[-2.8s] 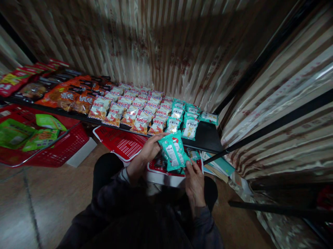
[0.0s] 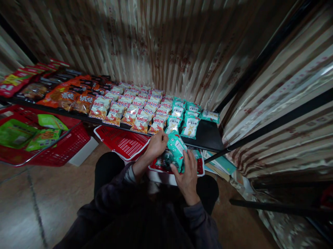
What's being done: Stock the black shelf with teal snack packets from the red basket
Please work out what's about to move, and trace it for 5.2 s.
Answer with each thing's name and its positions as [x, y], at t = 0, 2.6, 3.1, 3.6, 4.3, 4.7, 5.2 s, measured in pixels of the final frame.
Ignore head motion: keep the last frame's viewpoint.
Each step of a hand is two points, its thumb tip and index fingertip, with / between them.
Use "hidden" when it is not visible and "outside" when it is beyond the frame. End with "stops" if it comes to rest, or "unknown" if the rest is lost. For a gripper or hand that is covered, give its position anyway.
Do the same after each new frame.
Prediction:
teal snack packet: [176, 150] [189, 155] [194, 142] [192, 130] [191, 137] stops
right hand: [173, 164]/[183, 151] [191, 160]/[192, 157] [194, 149]/[195, 144] [194, 134]/[196, 131] [192, 139]/[195, 137] stops

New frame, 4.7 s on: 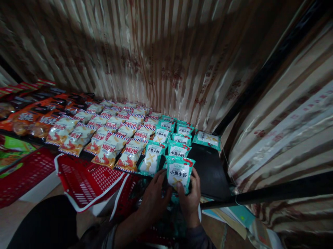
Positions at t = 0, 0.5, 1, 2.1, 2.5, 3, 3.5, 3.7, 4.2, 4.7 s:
teal snack packet: [178, 175] [180, 176] [175, 178] [174, 170] [174, 170] [173, 169] [173, 170] [176, 169] [177, 170] [172, 167]
left hand: [168, 186]/[169, 172] [168, 187]/[169, 171] [154, 175]/[156, 164] [158, 166]/[152, 153] [159, 163]/[151, 150] [159, 160]/[152, 149] [157, 162]/[154, 150] [157, 162]/[156, 151] [157, 162]/[154, 151] [154, 163]/[148, 151]
right hand: [179, 182]/[183, 176] [181, 182]/[186, 177] [176, 183]/[183, 179] [175, 176]/[180, 172] [175, 176]/[180, 171] [175, 175]/[179, 170] [175, 175]/[178, 171] [177, 176]/[181, 171] [179, 175]/[184, 169] [174, 172]/[184, 160]

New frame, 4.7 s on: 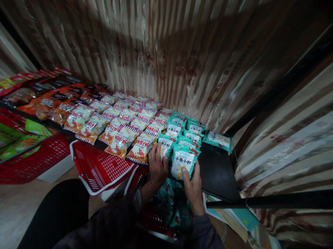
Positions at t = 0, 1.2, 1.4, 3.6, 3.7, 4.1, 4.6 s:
left hand: [165, 157]/[160, 145] [175, 163]/[172, 149] [176, 163]/[179, 152] [183, 163]/[182, 147] stops
right hand: [184, 168]/[194, 157] [201, 144]/[201, 140] [210, 151]/[205, 144] unknown

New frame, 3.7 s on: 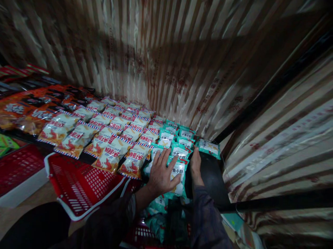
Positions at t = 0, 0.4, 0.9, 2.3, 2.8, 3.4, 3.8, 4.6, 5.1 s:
teal snack packet: [176, 176] [176, 176] [176, 176] [180, 178] [182, 179] [190, 170] [188, 172] [203, 169] [196, 169]
left hand: [178, 174]/[178, 157] [178, 173]/[178, 157] [178, 173]/[178, 158] [179, 172]/[181, 158] [181, 170]/[178, 153] [175, 164]/[173, 154] [176, 166]/[177, 159] [174, 166]/[172, 158] [178, 166]/[171, 153]

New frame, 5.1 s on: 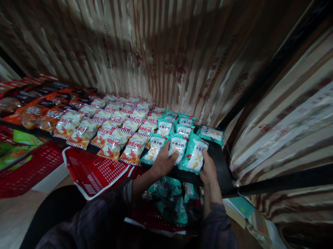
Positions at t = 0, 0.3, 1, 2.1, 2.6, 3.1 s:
teal snack packet: [194, 154] [192, 158] [188, 159] [204, 156] [215, 158] [218, 155]
left hand: [176, 153]/[170, 141] [176, 155]/[168, 140] [173, 157]/[168, 140] [174, 160]/[170, 143] [201, 152]/[200, 142] [207, 135]/[209, 130]
right hand: [202, 148]/[196, 149] [198, 148]/[191, 147] [192, 148]/[186, 149] [212, 147]/[204, 147] [224, 153]/[221, 154] [228, 152]/[223, 151]

